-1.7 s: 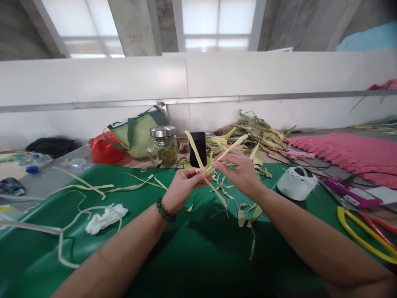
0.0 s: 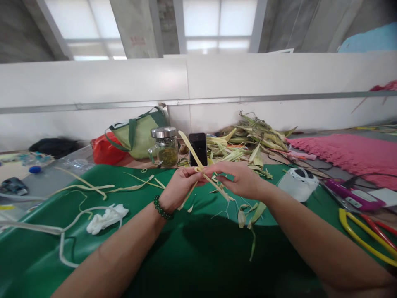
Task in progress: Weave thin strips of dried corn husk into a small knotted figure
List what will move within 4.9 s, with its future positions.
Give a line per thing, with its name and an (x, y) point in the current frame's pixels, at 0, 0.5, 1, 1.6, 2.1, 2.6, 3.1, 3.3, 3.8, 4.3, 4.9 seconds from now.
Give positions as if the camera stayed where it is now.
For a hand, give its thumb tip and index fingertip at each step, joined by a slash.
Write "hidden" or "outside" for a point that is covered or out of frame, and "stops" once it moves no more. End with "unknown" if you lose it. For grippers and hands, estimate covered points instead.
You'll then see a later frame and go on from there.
knotted bunch of corn husk strips: (203, 171) (204, 171) (204, 172) (205, 173) (205, 173) (205, 174) (204, 174) (205, 173) (204, 171) (209, 182) (215, 191)
left hand: (210, 173)/(211, 173) (211, 174)/(212, 172) (211, 173)/(211, 174) (211, 174)/(212, 175) (213, 177)/(214, 178) (211, 176)/(213, 177) (215, 181)/(212, 178) (213, 181)/(211, 182) (210, 176)/(211, 174) (220, 186)/(214, 192) (214, 197)/(219, 203)
right hand: (217, 177)/(203, 176) (211, 184)/(205, 185) (214, 185)/(206, 187) (210, 176)/(212, 184) (211, 177)/(214, 184) (211, 176)/(215, 184) (208, 177)/(210, 181) (209, 178)/(209, 181) (208, 177)/(203, 178) (213, 179)/(203, 178) (211, 177)/(214, 181)

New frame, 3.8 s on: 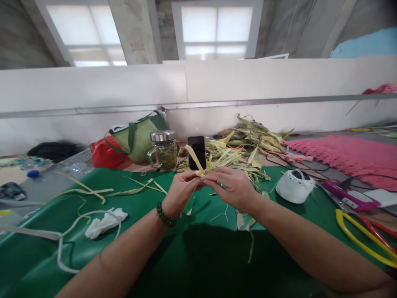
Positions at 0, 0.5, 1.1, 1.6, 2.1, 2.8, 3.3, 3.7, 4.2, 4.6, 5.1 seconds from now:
knotted bunch of corn husk strips: (202, 174) (207, 185) (213, 193) (215, 190) (214, 192) (211, 195) (212, 196) (213, 195) (204, 177) (199, 177) (197, 174)
left hand: (209, 178)/(209, 176) (218, 188)/(212, 194) (213, 199)/(218, 206) (222, 193)/(221, 201) (225, 192)/(223, 199) (222, 191)/(219, 203) (228, 197)/(222, 209) (226, 197)/(223, 207) (209, 173)/(210, 178) (208, 174)/(203, 180) (204, 170)/(206, 174)
right hand: (206, 180)/(202, 180) (211, 181)/(202, 180) (209, 180)/(213, 184) (209, 176)/(213, 179) (211, 170)/(213, 177) (211, 190)/(212, 193) (207, 183)/(211, 188) (205, 181)/(211, 185) (210, 183)/(220, 188) (211, 187)/(215, 193) (206, 187)/(207, 187)

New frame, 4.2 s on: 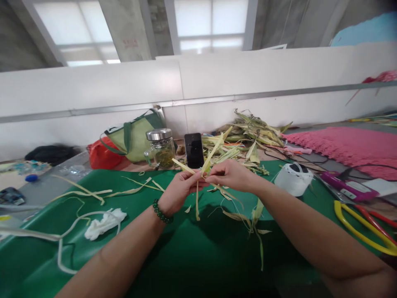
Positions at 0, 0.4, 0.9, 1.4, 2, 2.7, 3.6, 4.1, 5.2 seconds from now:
knotted bunch of corn husk strips: (202, 175) (197, 175) (194, 172) (199, 171) (201, 171) (200, 172) (201, 171) (205, 169) (198, 172)
left hand: (206, 170)/(208, 175) (205, 171)/(200, 178) (200, 167)/(203, 172) (201, 167)/(206, 168) (202, 167)/(206, 168) (204, 168)/(208, 179) (198, 167)/(200, 183) (206, 170)/(207, 170) (206, 173)/(204, 174)
right hand: (208, 181)/(217, 185) (209, 184)/(214, 190) (204, 184)/(204, 184) (198, 181)/(200, 188) (201, 180)/(210, 190) (205, 177)/(200, 181) (206, 175)/(204, 177) (207, 172)/(209, 176) (203, 172)/(202, 174)

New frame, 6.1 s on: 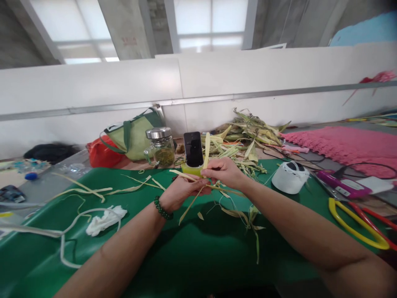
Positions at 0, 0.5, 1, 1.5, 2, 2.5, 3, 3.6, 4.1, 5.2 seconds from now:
knotted bunch of corn husk strips: (204, 180) (197, 169) (195, 169) (196, 169) (205, 170) (198, 170) (195, 169) (192, 169) (194, 167) (198, 169)
left hand: (213, 180)/(211, 182) (203, 168)/(202, 167) (203, 168)/(201, 166) (200, 164)/(201, 165) (210, 176)/(209, 176) (203, 167)/(205, 168) (199, 168)/(198, 171) (196, 165)/(196, 169) (199, 165)/(197, 166) (206, 173)/(205, 176)
right hand: (200, 173)/(206, 180) (195, 182)/(203, 189) (198, 184)/(203, 194) (198, 182)/(206, 193) (203, 165)/(209, 176) (205, 173)/(209, 177) (203, 178)/(206, 185) (206, 172)/(210, 178) (194, 180)/(204, 186) (199, 173)/(200, 172)

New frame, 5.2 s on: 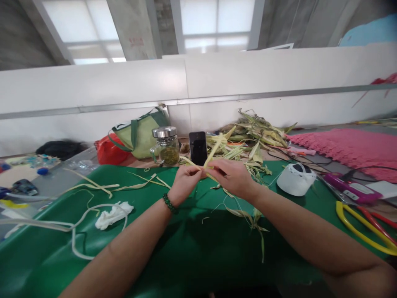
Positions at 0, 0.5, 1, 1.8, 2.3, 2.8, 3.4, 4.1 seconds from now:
knotted bunch of corn husk strips: (203, 168) (202, 182) (210, 175) (214, 181) (215, 182) (213, 179) (212, 178) (209, 173)
left hand: (211, 172)/(211, 175) (208, 183)/(207, 187) (220, 186)/(217, 189) (222, 188)/(221, 195) (224, 189)/(221, 192) unknown
right hand: (205, 172)/(206, 172) (203, 181)/(200, 185) (205, 170)/(210, 178) (208, 164)/(215, 173) (208, 164)/(214, 172) (206, 170)/(211, 179) (208, 175)/(214, 180) (207, 173)/(213, 179)

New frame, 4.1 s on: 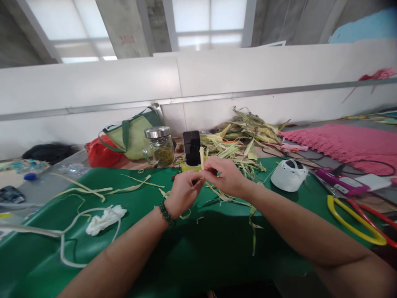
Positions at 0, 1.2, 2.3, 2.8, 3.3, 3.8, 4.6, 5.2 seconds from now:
knotted bunch of corn husk strips: (203, 172) (201, 172) (195, 166) (197, 171) (200, 168) (200, 170) (198, 172) (195, 167)
left hand: (208, 179)/(205, 189) (206, 173)/(206, 176) (199, 164)/(200, 163) (205, 173)/(204, 174) (207, 171)/(206, 171) (206, 171)/(204, 170) (203, 174)/(201, 183) (201, 169)/(203, 168)
right hand: (201, 173)/(207, 178) (202, 165)/(204, 173) (198, 170)/(203, 172) (204, 167)/(208, 169) (198, 167)/(205, 173) (200, 164)/(204, 170) (203, 171)/(209, 177) (203, 169)/(205, 173)

